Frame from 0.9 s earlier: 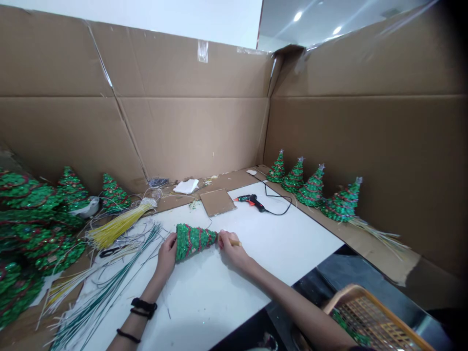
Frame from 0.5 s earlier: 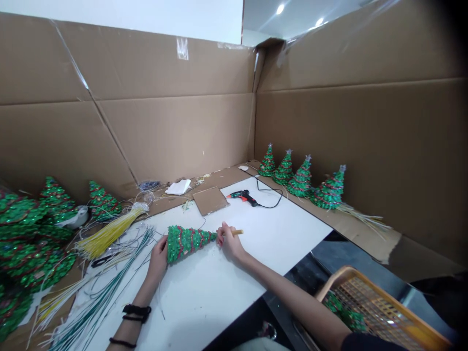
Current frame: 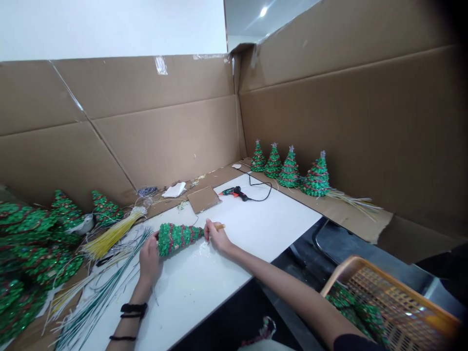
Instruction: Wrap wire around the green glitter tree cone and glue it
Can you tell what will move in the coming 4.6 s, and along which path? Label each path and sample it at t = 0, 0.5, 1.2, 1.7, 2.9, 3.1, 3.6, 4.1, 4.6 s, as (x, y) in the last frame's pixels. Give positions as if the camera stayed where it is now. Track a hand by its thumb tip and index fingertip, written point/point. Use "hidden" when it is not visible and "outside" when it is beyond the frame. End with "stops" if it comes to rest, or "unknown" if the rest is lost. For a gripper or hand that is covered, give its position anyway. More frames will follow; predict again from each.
wooden-handled awl: (218, 226) (216, 229) (230, 220) (209, 229) (207, 238) (220, 228) (212, 231) (220, 231) (195, 182)
left hand: (152, 236)/(160, 231) (172, 237)/(165, 225) (171, 239)/(164, 227) (171, 243)/(162, 235) (146, 245)/(144, 231) (116, 249)/(124, 247) (148, 251)/(147, 249) (121, 249)/(124, 248) (124, 200)/(131, 197)
right hand: (207, 217)/(207, 238) (206, 221)/(206, 236) (220, 209)/(218, 222) (205, 235)/(205, 232) (207, 236)/(207, 232) (212, 218)/(218, 222) (206, 224)/(212, 224) (210, 217)/(208, 222) (184, 180)/(175, 172)

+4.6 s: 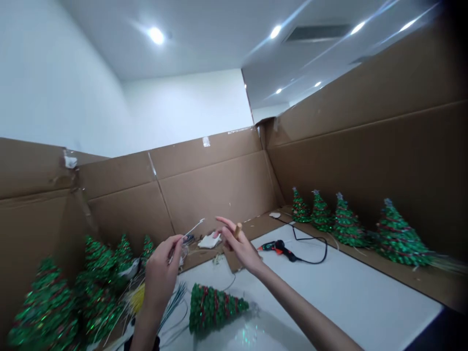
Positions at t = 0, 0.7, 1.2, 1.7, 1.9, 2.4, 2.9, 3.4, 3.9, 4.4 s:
wooden-handled awl: (237, 231) (237, 224) (228, 233) (235, 242) (233, 244) (243, 236) (311, 217) (221, 238) (225, 233) (228, 240)
thin green wire: (189, 233) (208, 244) (200, 250) (209, 251) (209, 255) (211, 234) (241, 221) (214, 233) (207, 234) (204, 235)
right hand: (227, 229)/(219, 220) (212, 231)/(212, 232) (202, 234)/(205, 234) (211, 225)/(213, 228) (210, 226)/(209, 228) (220, 218)/(209, 214) (288, 194)/(285, 186) (232, 229)/(212, 215) (213, 235)/(214, 239) (204, 235)/(211, 241)

